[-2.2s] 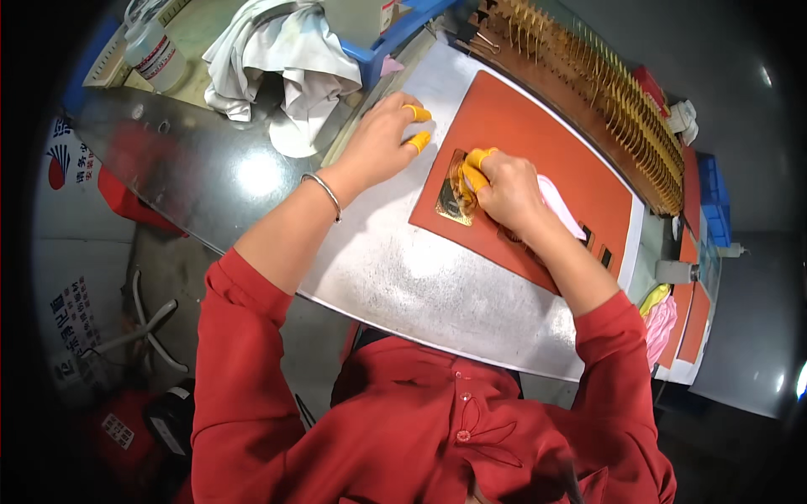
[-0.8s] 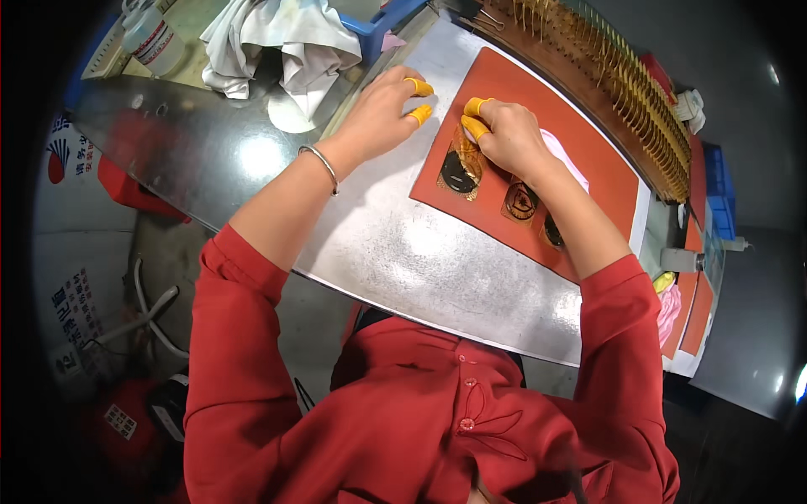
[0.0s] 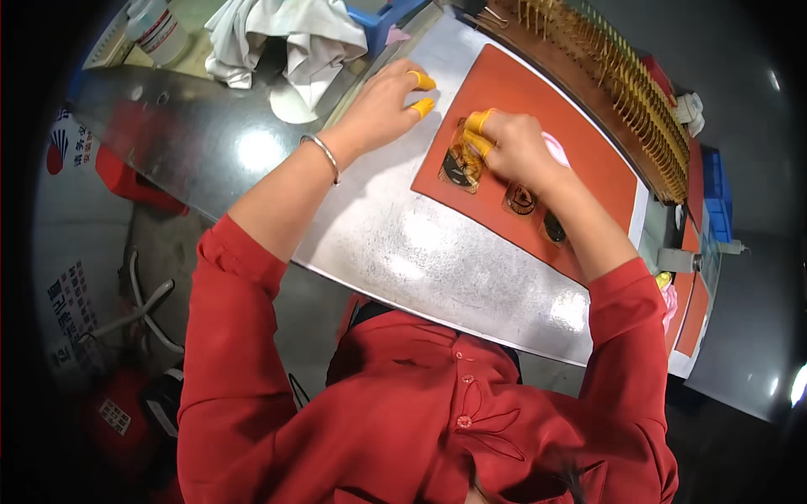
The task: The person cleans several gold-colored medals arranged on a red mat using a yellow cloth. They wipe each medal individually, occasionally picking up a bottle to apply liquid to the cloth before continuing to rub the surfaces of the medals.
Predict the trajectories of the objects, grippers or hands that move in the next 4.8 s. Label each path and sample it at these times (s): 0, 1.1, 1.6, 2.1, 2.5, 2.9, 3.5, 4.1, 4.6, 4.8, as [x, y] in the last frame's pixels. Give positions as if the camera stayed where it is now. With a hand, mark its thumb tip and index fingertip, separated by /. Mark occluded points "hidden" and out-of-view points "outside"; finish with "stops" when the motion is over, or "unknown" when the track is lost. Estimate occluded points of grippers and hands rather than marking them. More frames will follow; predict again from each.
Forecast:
pink polishing cloth wad: [554, 150] [565, 183] [544, 185] [558, 160] [565, 147] [538, 181] [549, 142] [567, 160] [531, 196] [544, 227]
right hand: [471, 150]/[470, 140] [480, 176]/[487, 173] [463, 186]/[461, 178] [470, 132]/[475, 125] [490, 116]/[495, 113] [446, 175]/[454, 166] [468, 134]/[469, 127] [484, 158]/[487, 151] [440, 196]/[443, 194] [543, 190]/[534, 191]

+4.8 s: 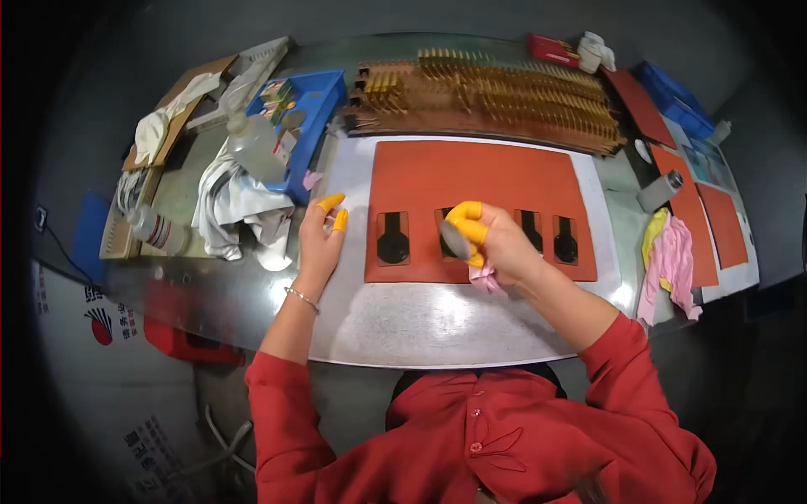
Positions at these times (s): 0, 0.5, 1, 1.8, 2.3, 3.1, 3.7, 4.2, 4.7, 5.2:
pink polishing cloth wad: [473, 258] [538, 281] [460, 232] [320, 112] [308, 118] [440, 125] [606, 216] [636, 264] [650, 284] [554, 242]
wash bottle with red-striped label: [158, 229] [158, 229] [158, 229] [158, 229] [158, 229] [158, 229] [146, 207] [267, 75] [302, 74] [343, 76]
left hand: [352, 215]/[350, 198] [539, 276]/[529, 234] [440, 207]/[415, 179] [298, 148]/[261, 141] [293, 149]/[258, 147] [180, 174]/[136, 198] [117, 178]/[113, 180] [214, 41]/[228, 33] [266, 33]/[279, 31] [246, 120]/[242, 83]
right hand: [454, 232]/[450, 237] [538, 240]/[527, 238] [424, 175]/[416, 176] [302, 71]/[295, 75] [293, 80]/[280, 76] [427, 79]/[413, 80] [615, 179]/[607, 180] [651, 234]/[641, 235] [668, 255]/[659, 245] [534, 238]/[537, 238]

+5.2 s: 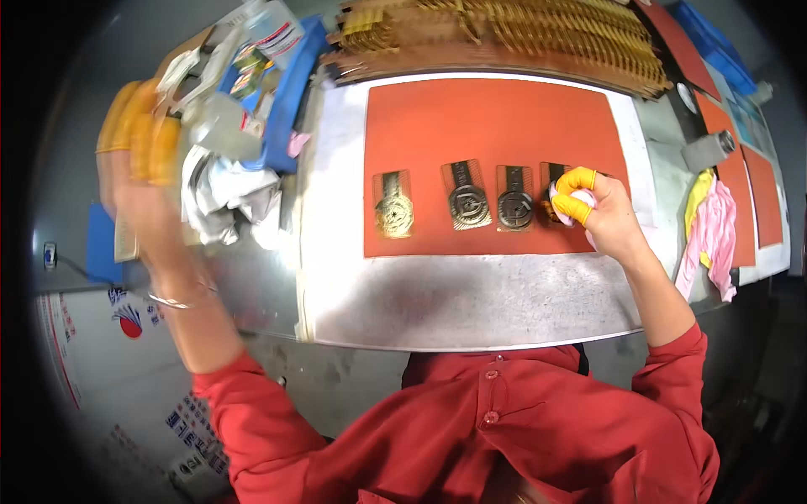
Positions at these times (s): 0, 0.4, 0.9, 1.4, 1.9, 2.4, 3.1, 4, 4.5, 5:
pink polishing cloth wad: [575, 205] [593, 225] [563, 194] [546, 194] [545, 187] [542, 199] [544, 196] [549, 193] [544, 174] [555, 192]
gold medal plate: [467, 195] [465, 204] [437, 199] stops
left hand: [160, 142]/[149, 100] [471, 228]/[459, 152] [385, 183]/[362, 142] [331, 170]/[325, 152] [330, 169]/[325, 155] [326, 172]/[322, 159] [327, 170]/[323, 157] [326, 169]/[321, 156] stops
right hand: [550, 201]/[553, 200] [575, 220]/[577, 221] [458, 189]/[467, 178] [449, 188]/[455, 183] [446, 185]/[449, 180] [446, 207]/[452, 204] [448, 202]/[457, 197] [459, 213]/[466, 206] [453, 192]/[462, 187] [465, 206]/[470, 198]

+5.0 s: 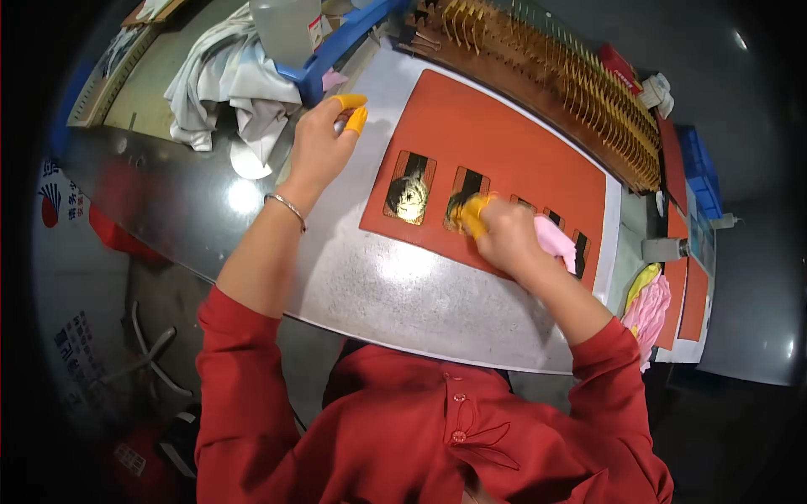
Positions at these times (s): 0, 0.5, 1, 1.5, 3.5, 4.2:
pink polishing cloth wad: [552, 238] [557, 219] [556, 242] [547, 227] [558, 238] [557, 206]
right hand: [468, 218]/[475, 213] [473, 196]/[482, 194] [470, 215]/[476, 212] [462, 226]/[464, 221] [477, 222]/[482, 219] [475, 179]/[482, 177]

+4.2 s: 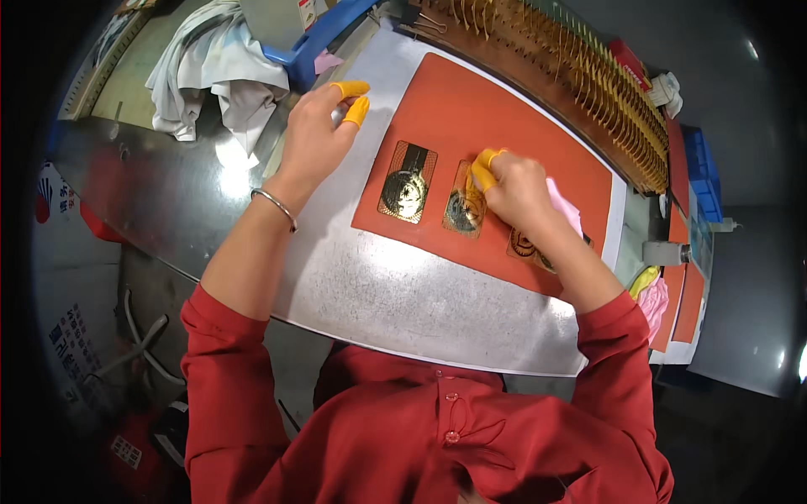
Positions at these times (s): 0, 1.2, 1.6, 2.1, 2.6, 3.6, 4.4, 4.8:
pink polishing cloth wad: [562, 205] [565, 202] [546, 181] [543, 216] [555, 209] [567, 202] [524, 197] [505, 162]
right hand: [477, 171]/[485, 170] [479, 170]/[485, 166] [464, 163]/[470, 158] [450, 210]/[458, 206] [462, 192]/[465, 187] [486, 192]/[490, 187] [424, 192]/[429, 184] [407, 166]/[411, 158]

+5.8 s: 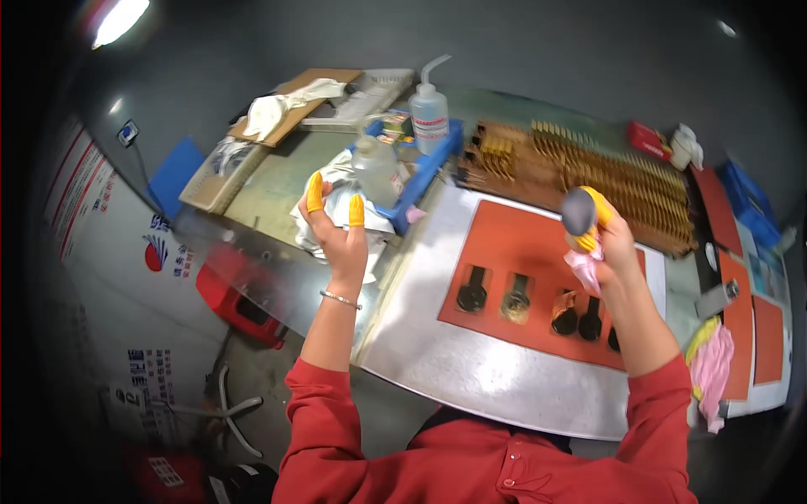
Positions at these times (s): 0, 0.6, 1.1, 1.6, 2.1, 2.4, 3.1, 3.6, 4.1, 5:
pink polishing cloth wad: [581, 242] [402, 161] [398, 158] [550, 185] [606, 312] [620, 326] [612, 313] [613, 330] [610, 326] [610, 311]
gold medal plate: [564, 312] [564, 312] [564, 312] [564, 312] [564, 312] [558, 320] [547, 298] stops
left hand: [359, 201]/[326, 179] [384, 187]/[356, 172] [380, 186]/[355, 174] [359, 200]/[328, 184] [536, 313]/[540, 256] [552, 343]/[568, 288] [447, 242]/[442, 220] [432, 241]/[432, 224] stops
right hand: [584, 195]/[579, 201] [400, 117]/[396, 118] [397, 121]/[393, 118] [535, 122]/[532, 133] [584, 296]/[589, 302] [608, 307]/[608, 312] [550, 293]/[552, 293] [545, 308]/[554, 310] [543, 307]/[550, 307] [542, 295]/[551, 297]

